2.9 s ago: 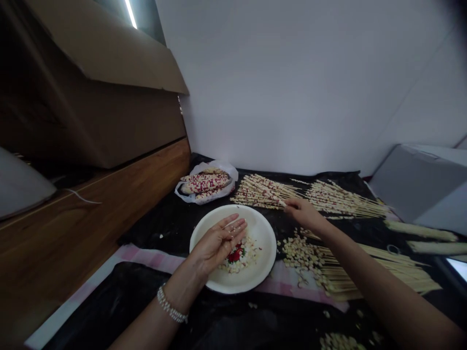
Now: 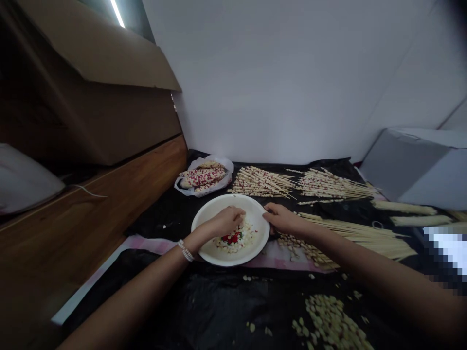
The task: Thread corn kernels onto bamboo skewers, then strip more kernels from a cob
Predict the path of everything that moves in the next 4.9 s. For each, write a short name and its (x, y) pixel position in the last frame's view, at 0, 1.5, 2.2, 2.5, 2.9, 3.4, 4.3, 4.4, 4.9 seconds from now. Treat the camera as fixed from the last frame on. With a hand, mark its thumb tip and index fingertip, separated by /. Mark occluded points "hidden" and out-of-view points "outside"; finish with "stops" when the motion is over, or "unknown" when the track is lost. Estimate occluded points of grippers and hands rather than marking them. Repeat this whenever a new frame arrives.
white plastic bowl: (231, 229) (232, 215) stops
bamboo skewer: hidden hidden (338, 264) (348, 269) (328, 260) (321, 226) (276, 208) stops
handful of corn kernels: hidden hidden (222, 218) (223, 219) (221, 211) (221, 210) (220, 209) (219, 209) (223, 207)
left hand: (248, 221)/(251, 222) (250, 235)/(246, 242) (233, 201)/(233, 212) (237, 209)/(235, 213) (233, 200)/(231, 201) unknown
right hand: (258, 218)/(258, 215) (255, 208)/(256, 206) (320, 280)/(319, 277) (311, 269)/(309, 273) (307, 254)/(295, 251) (287, 223)/(291, 217) (255, 205)/(245, 204) (255, 204)/(246, 202) (258, 207)/(248, 201)

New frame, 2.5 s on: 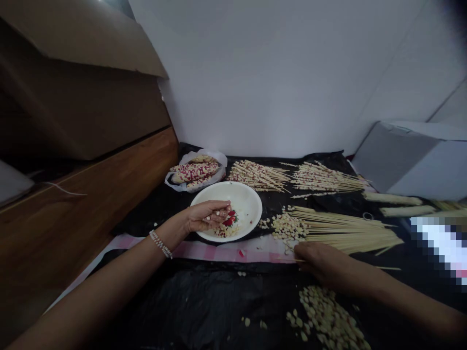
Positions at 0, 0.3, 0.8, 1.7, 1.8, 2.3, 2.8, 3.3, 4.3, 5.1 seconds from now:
bamboo skewer: (343, 263) (323, 254) (316, 221) (271, 203) (270, 203) (273, 204) (270, 203) (270, 203) (272, 206) (273, 206)
handful of corn kernels: (215, 217) (213, 208) (212, 208) (211, 206) (211, 206) (215, 204) (214, 205) (215, 204) stops
left hand: (229, 205)/(227, 210) (226, 196)/(223, 198) unknown
right hand: (306, 265)/(303, 269) (302, 249)/(290, 246) (282, 219)/(286, 212) (249, 201)/(239, 200) (249, 200)/(239, 198) (252, 203)/(242, 197) (250, 201)/(242, 198) (250, 202)/(243, 200) (251, 203)/(248, 207) (250, 202)/(248, 206)

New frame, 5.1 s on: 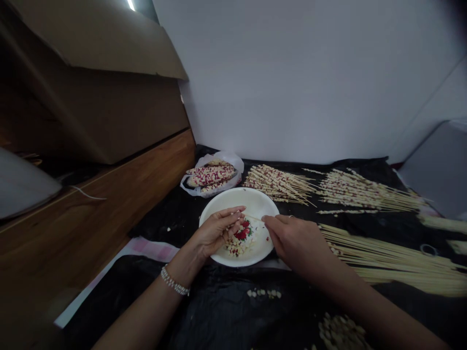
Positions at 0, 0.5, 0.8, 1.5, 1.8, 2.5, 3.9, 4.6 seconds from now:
bamboo skewer: (304, 238) (304, 241) (307, 243) (312, 248) (312, 248) (308, 244) (306, 237) (306, 235)
left hand: (240, 218)/(243, 208) (241, 217)/(246, 209) (243, 218)/(244, 210) (243, 217)/(245, 209) (244, 218)/(247, 211) (238, 213)/(239, 207) (242, 229)/(249, 210) (239, 216)/(240, 209)
right hand: (272, 229)/(269, 232) (274, 232)/(268, 231) (274, 232)/(267, 230) (277, 234)/(264, 227) (275, 234)/(262, 222) (281, 235)/(270, 235) (285, 234)/(276, 233) (286, 230)/(278, 232)

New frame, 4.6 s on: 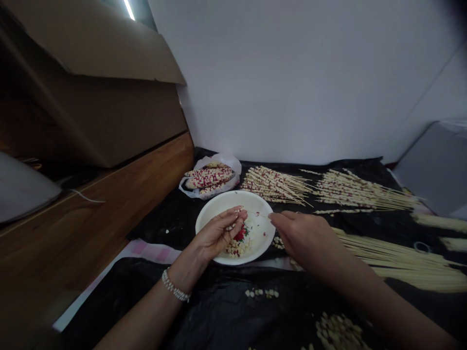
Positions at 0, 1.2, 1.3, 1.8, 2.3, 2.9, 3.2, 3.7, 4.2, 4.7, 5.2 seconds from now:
bamboo skewer: (302, 232) (302, 237) (302, 237) (300, 234) (301, 236) (301, 235) (301, 237) (301, 238) (301, 239) (301, 245) (297, 235)
left hand: (238, 216)/(239, 209) (238, 212)/(238, 207) (239, 213)/(239, 208) (240, 216)/(244, 208) (239, 215)/(240, 206) (238, 213)/(240, 205) (237, 214)/(238, 205) (238, 216)/(239, 207) (237, 214)/(238, 207) (244, 219)/(246, 212) (241, 227)/(246, 209)
right hand: (283, 228)/(276, 230) (284, 233)/(275, 234) (282, 232)/(273, 234) (283, 230)/(273, 231) (283, 231)/(273, 232) (284, 232)/(274, 232) (282, 233)/(273, 233) (284, 232)/(273, 233) (282, 230)/(268, 227) (277, 232)/(265, 231) (282, 228)/(269, 224)

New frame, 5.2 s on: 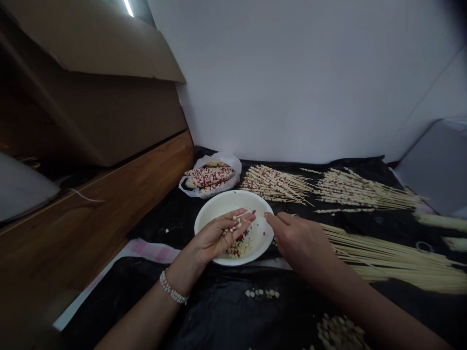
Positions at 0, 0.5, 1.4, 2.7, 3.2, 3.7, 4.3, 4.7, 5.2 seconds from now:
bamboo skewer: (296, 235) (296, 236) (297, 241) (298, 246) (294, 236) (295, 238) (295, 240) stops
left hand: (239, 227)/(245, 208) (238, 220)/(243, 208) (237, 213)/(240, 206) (241, 216)/(245, 211) (240, 224)/(243, 209) (235, 213)/(236, 206) stops
right hand: (281, 228)/(268, 224) (281, 229)/(269, 226) (281, 231)/(270, 231) (276, 232)/(266, 232) (280, 230)/(270, 228) (280, 231)/(269, 229) (282, 230)/(269, 229) (280, 232)/(268, 231) (279, 236)/(266, 234)

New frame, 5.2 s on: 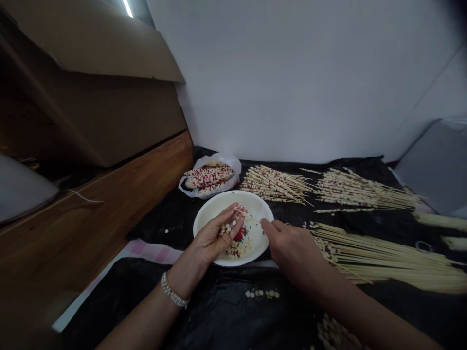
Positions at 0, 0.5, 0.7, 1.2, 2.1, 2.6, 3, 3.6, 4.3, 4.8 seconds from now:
left hand: (234, 213)/(234, 203) (237, 221)/(239, 207) (236, 228)/(238, 206) (235, 219)/(235, 206) (231, 214)/(231, 204) (230, 215)/(230, 204) (231, 215)/(231, 204) (231, 213)/(232, 203) (239, 218)/(238, 209) (234, 230)/(238, 206)

